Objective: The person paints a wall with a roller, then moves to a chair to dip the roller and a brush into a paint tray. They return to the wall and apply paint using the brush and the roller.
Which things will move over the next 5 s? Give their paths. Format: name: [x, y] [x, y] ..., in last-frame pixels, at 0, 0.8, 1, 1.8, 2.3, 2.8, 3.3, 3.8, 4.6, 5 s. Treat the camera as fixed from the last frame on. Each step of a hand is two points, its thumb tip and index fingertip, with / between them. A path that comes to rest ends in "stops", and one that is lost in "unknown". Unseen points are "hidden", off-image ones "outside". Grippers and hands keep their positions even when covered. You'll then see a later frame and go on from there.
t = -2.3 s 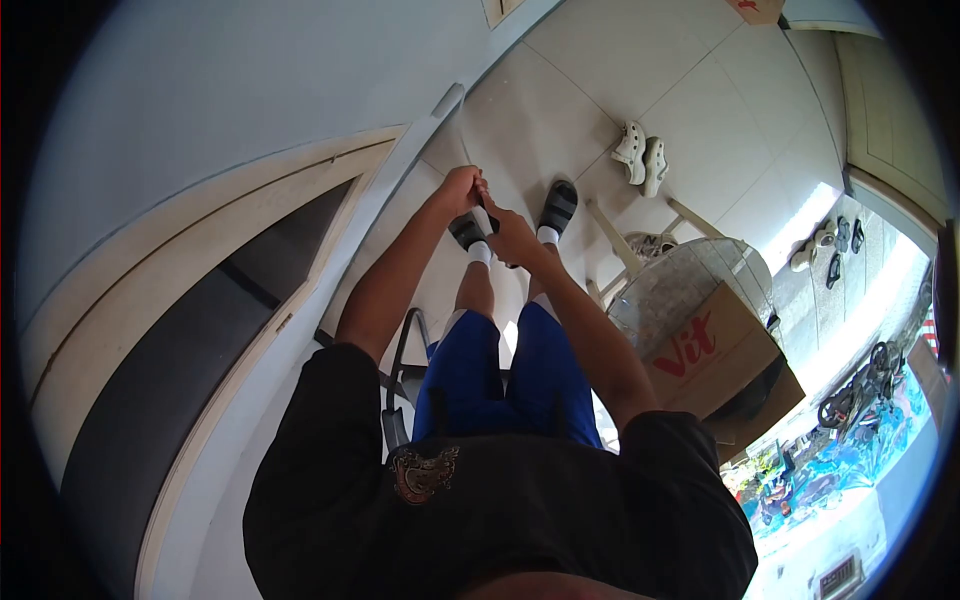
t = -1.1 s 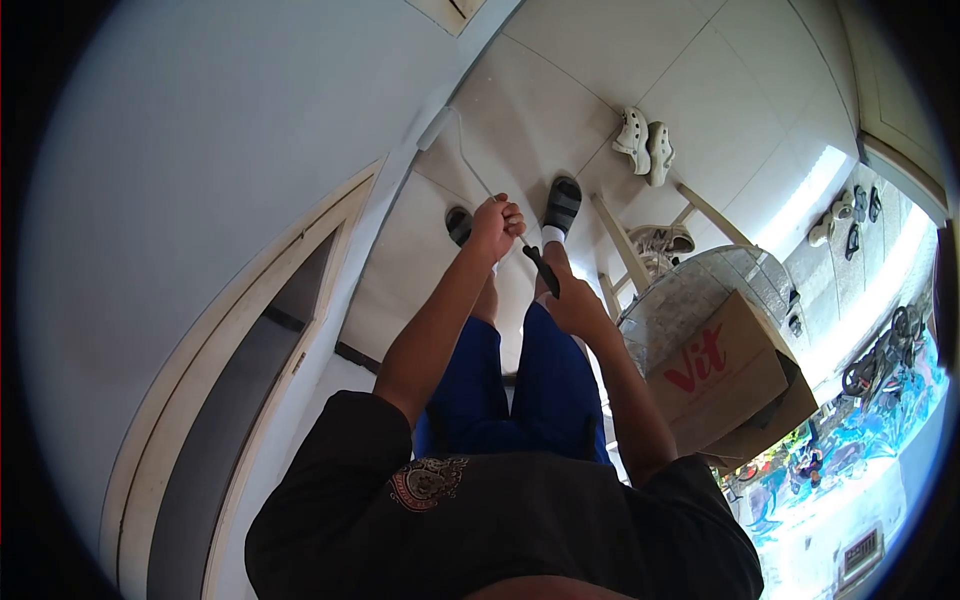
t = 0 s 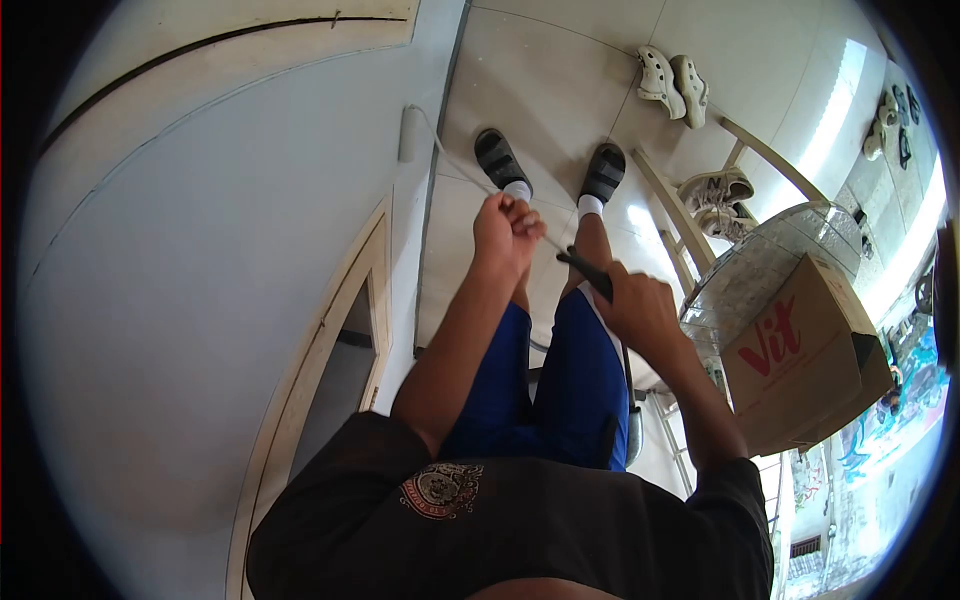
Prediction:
long-handled paint roller: [477, 184] [484, 141] [490, 157] [494, 138] [489, 109] [490, 124] [493, 148] [503, 138] [504, 183] [508, 100]
left hand: [506, 188]/[506, 197] [507, 151]/[506, 159] [516, 167]/[513, 176] [523, 150]/[522, 157] [512, 117]/[511, 119] [520, 137]/[517, 143] [526, 152]/[525, 164] [529, 144]/[528, 153] [532, 185]/[534, 196] [521, 108]/[525, 112]
right hand: [594, 285]/[611, 273] [591, 235]/[594, 226] [599, 250]/[602, 239] [605, 231]/[606, 221] [575, 184]/[576, 176] [594, 224]/[597, 211] [615, 270]/[618, 251] [609, 251]/[613, 235] [628, 310]/[630, 297] [568, 196]/[574, 183]

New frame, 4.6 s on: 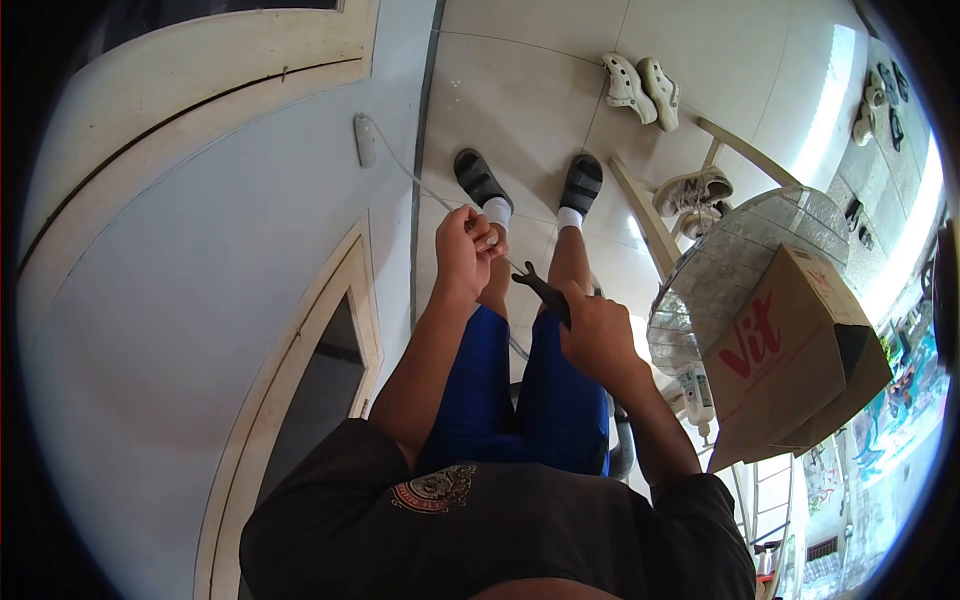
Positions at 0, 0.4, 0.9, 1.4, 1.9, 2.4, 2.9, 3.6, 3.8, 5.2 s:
long-handled paint roller: [441, 201] [461, 122] [522, 161] [572, 270] [605, 360] [509, 438] [453, 433] [446, 360] [447, 410] [530, 507]
left hand: [471, 200]/[473, 211] [479, 128]/[484, 131] [494, 206]/[502, 205] [496, 319]/[507, 306] [510, 424]/[519, 398] [437, 510]/[440, 488] [400, 525]/[399, 504] [425, 527]/[422, 505] [441, 533]/[437, 513] [552, 532]/[550, 520]
right hand: [569, 314]/[571, 301] [520, 208]/[527, 196] [542, 243]/[548, 219] [586, 352]/[584, 341] [620, 415]/[613, 399] [555, 452]/[562, 454] [483, 443]/[486, 436] [452, 366]/[460, 358] [438, 412]/[451, 407] [512, 506]/[508, 505]

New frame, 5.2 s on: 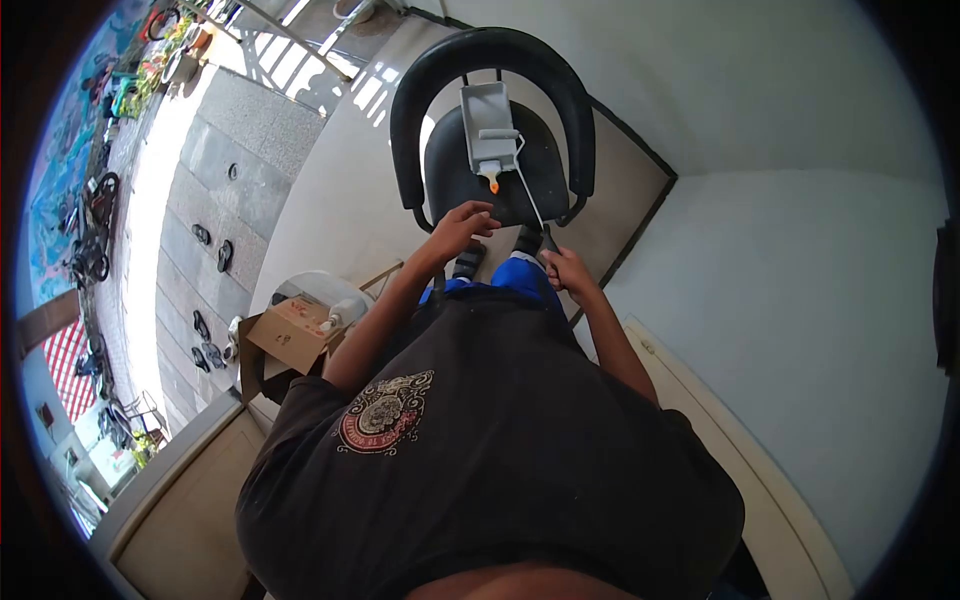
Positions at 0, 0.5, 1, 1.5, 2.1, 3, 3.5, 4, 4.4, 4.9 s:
long-handled paint roller: [533, 199] [513, 184] [429, 203] [412, 228] [475, 218] [501, 172] [558, 168] [555, 158] [532, 152] [538, 161]
orange-tipped paint brush: [492, 178] [492, 178] [492, 175] [494, 168] [491, 151] [555, 83] [634, 66] [635, 63] [607, 130] [576, 81]
left hand: [487, 215]/[493, 211] [525, 190]/[535, 193] [434, 214]/[443, 210] [419, 240]/[429, 232] [488, 238]/[493, 225] [510, 189]/[517, 182] [555, 192]/[564, 191] [552, 196]/[558, 189] [536, 191]/[538, 179] [541, 194]/[541, 186]
right hand: [544, 252]/[547, 260] [553, 224]/[540, 224] [493, 188]/[509, 188] [493, 179]/[493, 181] [501, 153]/[500, 151] [575, 106]/[569, 95] [640, 96]/[637, 80] [652, 94]/[653, 72] [611, 139]/[612, 131] [590, 87]/[589, 84]

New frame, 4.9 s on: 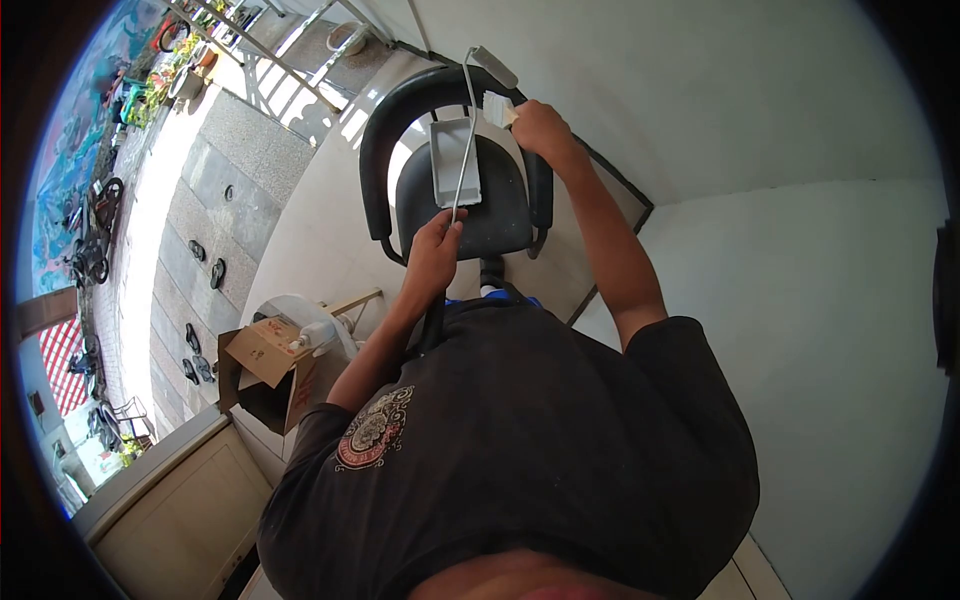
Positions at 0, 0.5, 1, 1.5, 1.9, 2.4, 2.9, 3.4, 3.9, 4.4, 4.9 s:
long-handled paint roller: [458, 195] [456, 204] [460, 204] [459, 205] [464, 211] [470, 217] [455, 213] [457, 210] [456, 208] [441, 195] [457, 204]
orange-tipped paint brush: [507, 114] [531, 96] [527, 112] [537, 116] [536, 124] [522, 34] [527, 47] [505, 55] [549, 83] [539, 49] [530, 63]
right hand: [519, 119]/[521, 117] [551, 102]/[543, 93] [550, 118]/[544, 115] [558, 118]/[554, 117] [558, 128]/[549, 123] [547, 51]/[540, 48] [544, 66]/[537, 60] [535, 65]/[526, 60] [562, 86]/[557, 87] [555, 62]/[550, 54] [545, 85]/[541, 78]

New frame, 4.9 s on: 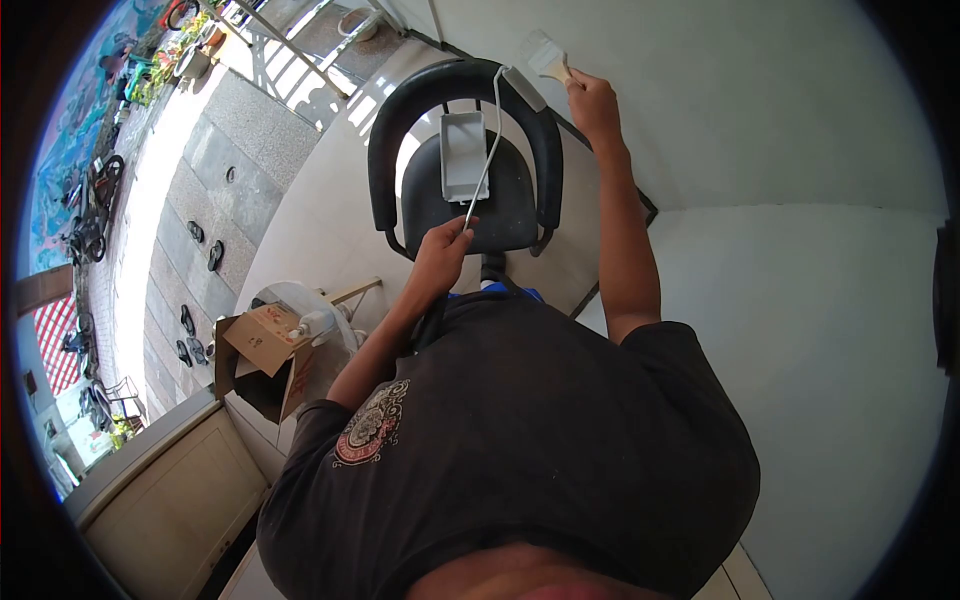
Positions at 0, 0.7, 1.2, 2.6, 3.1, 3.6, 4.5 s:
long-handled paint roller: [473, 204] [466, 204] [473, 202] [434, 213] [417, 233] [440, 214] [459, 191]
orange-tipped paint brush: [555, 66] [547, 152] [559, 91] [547, 174] [484, 196] stops
left hand: [469, 231]/[475, 222] [464, 231]/[470, 221] [470, 230]/[478, 220] [441, 240]/[447, 229] [420, 259]/[427, 249] [443, 228]/[450, 220] [465, 204]/[470, 199]
right hand: [569, 90]/[565, 82] [564, 149]/[567, 151] [575, 108]/[574, 102] [552, 179]/[553, 178] [492, 200]/[489, 193] [489, 197]/[493, 186] [454, 240]/[461, 234]

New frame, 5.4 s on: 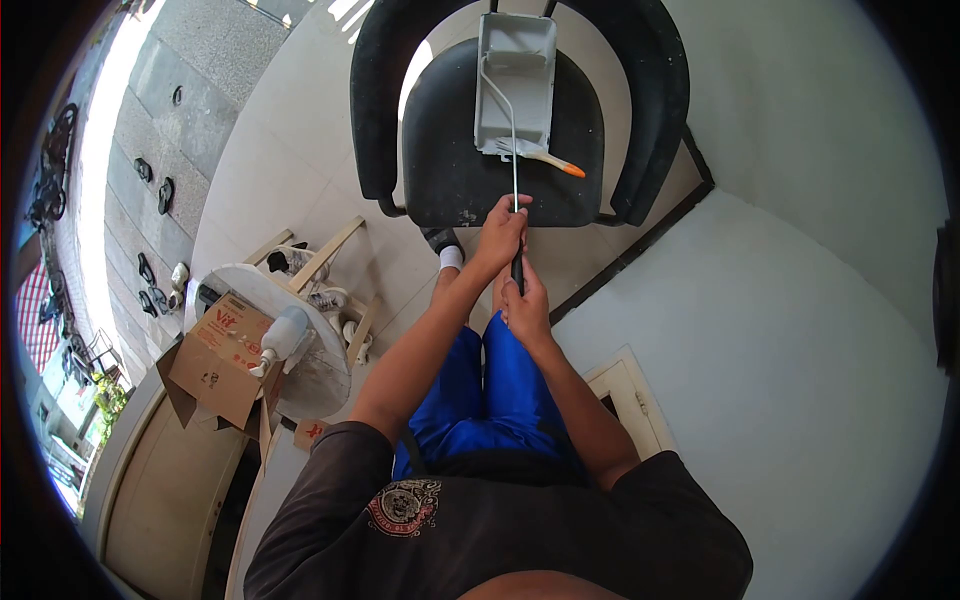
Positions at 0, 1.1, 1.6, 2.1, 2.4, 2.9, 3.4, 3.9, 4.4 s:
long-handled paint roller: [514, 177] [512, 186] [508, 199] [506, 233] [519, 177] [526, 178] [517, 177] [517, 187] [516, 215]
left hand: [526, 210]/[530, 201] [521, 216]/[525, 216] [516, 231]/[520, 233] [513, 263]/[516, 262] [524, 202]/[530, 208] [535, 201]/[534, 206] [524, 190]/[523, 196] [525, 208]/[523, 214] [522, 234]/[520, 239]
right hand: [507, 277]/[516, 248] [499, 287]/[502, 266] [495, 298]/[499, 275] [494, 330]/[499, 308] [499, 294]/[503, 265] [516, 291]/[515, 275] [506, 272]/[503, 257] [505, 289]/[500, 279] [503, 314]/[502, 298]

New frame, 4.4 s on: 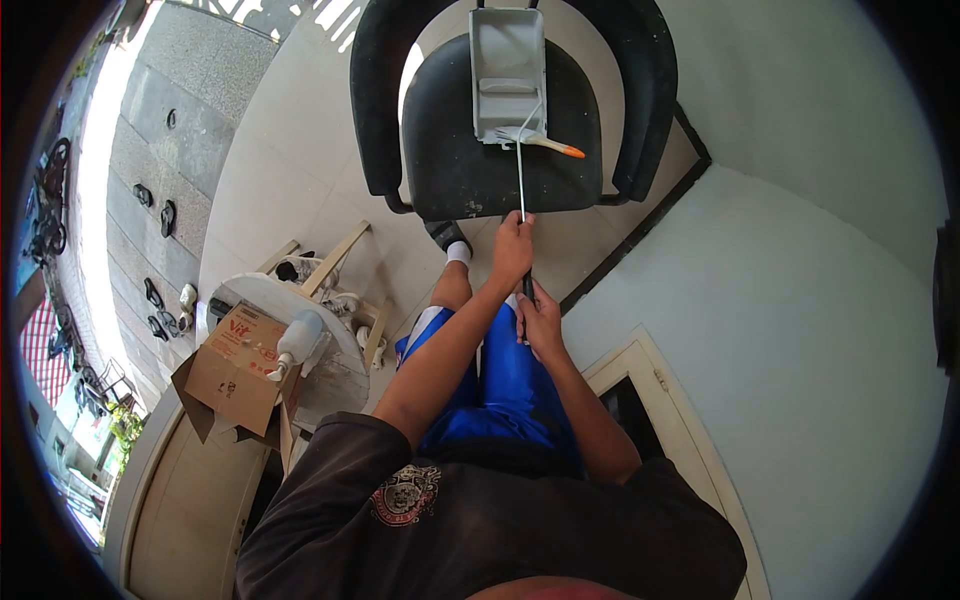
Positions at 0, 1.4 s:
long-handled paint roller: [522, 198] [519, 175]
left hand: [529, 216]/[528, 222] [529, 196]/[526, 202]

